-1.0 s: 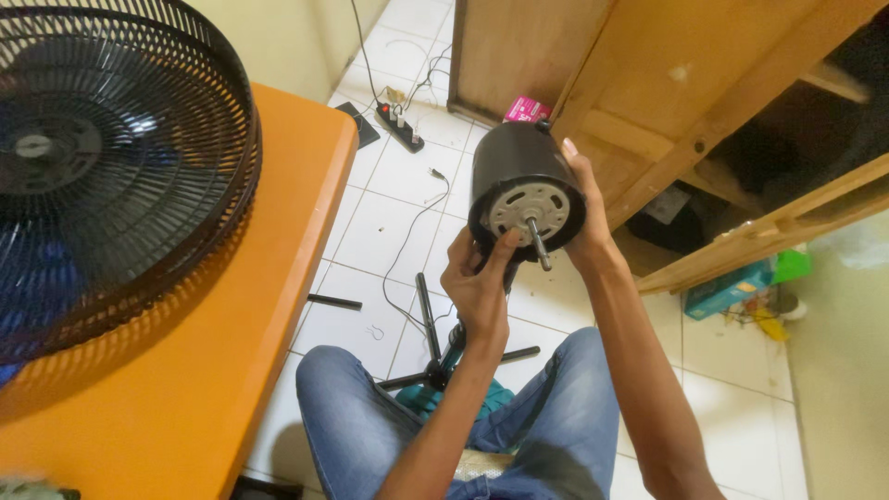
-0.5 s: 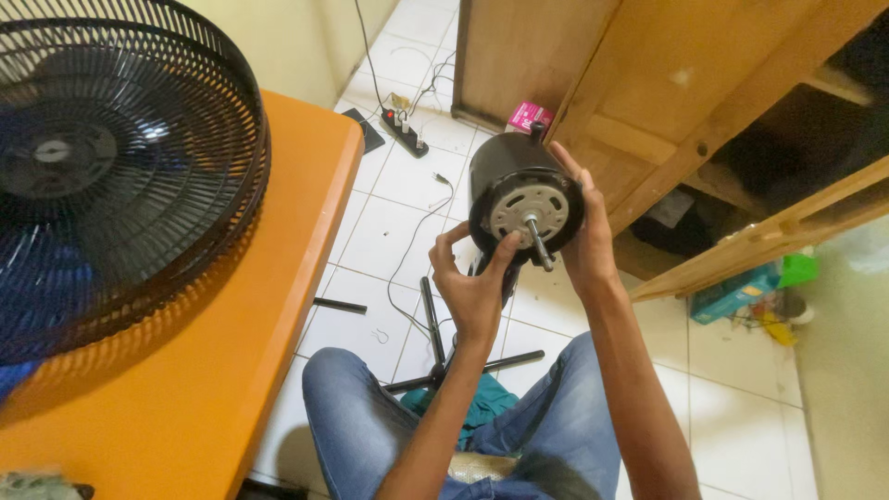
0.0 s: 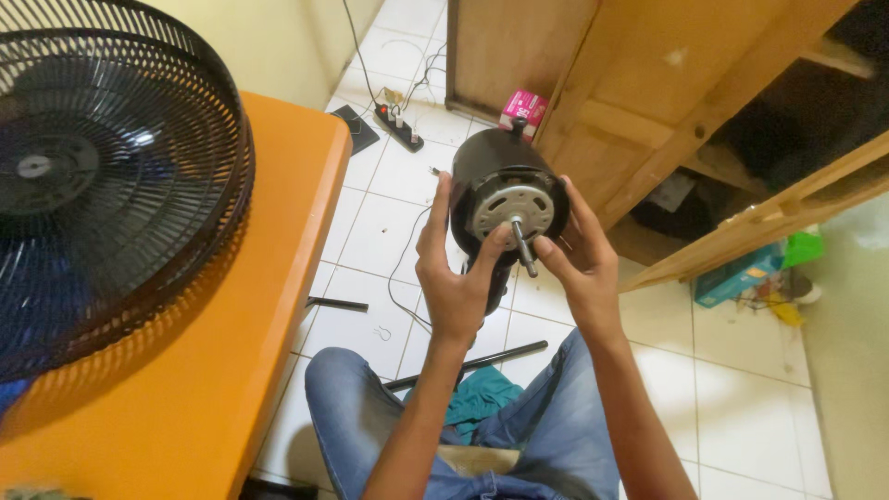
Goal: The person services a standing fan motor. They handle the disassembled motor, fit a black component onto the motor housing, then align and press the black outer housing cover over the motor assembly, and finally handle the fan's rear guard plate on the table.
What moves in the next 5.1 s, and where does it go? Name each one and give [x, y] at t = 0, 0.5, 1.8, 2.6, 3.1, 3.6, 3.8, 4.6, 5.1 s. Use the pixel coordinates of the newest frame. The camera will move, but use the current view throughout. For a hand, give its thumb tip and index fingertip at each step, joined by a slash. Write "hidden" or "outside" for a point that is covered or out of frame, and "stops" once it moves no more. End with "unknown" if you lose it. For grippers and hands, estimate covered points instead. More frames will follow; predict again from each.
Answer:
green checkered cloth: outside outside outside outside outside outside outside outside [69, 469]
left hand: [501, 230]/[440, 181] [494, 218]/[452, 172] [288, 314]/[235, 274] outside outside outside outside outside outside
right hand: [538, 244]/[567, 182] [531, 237]/[566, 186] [455, 325]/[481, 257] [142, 397]/[122, 329] [87, 427]/[44, 372] [77, 445]/[27, 400] [66, 464]/outside outside [108, 470]/[26, 448]

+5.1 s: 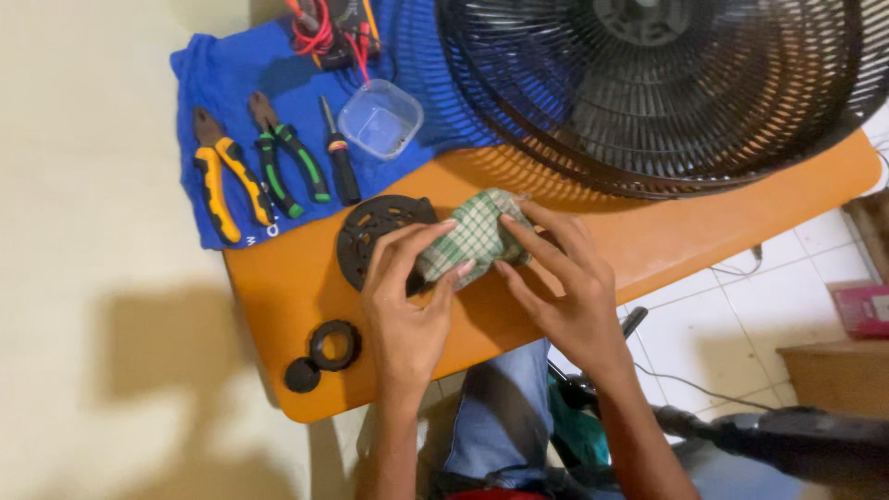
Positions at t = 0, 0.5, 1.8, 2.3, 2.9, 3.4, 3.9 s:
green checkered cloth: [474, 236] [575, 248] [566, 245] stops
round black slotted plate: [386, 244] [386, 244] [393, 246] [395, 246] [408, 242] [488, 246] [630, 272]
left hand: [461, 267]/[447, 224] [556, 275]/[555, 229] [392, 278]/[364, 233] [381, 274]/[364, 238] [392, 279]/[379, 240] [471, 290]/[467, 248] [624, 319]/[644, 276]
right hand: [503, 270]/[506, 215] [593, 274]/[607, 227] [409, 273]/[393, 229] [394, 266]/[380, 226] [408, 268]/[395, 206] [493, 279]/[505, 223] [646, 307]/[699, 267]

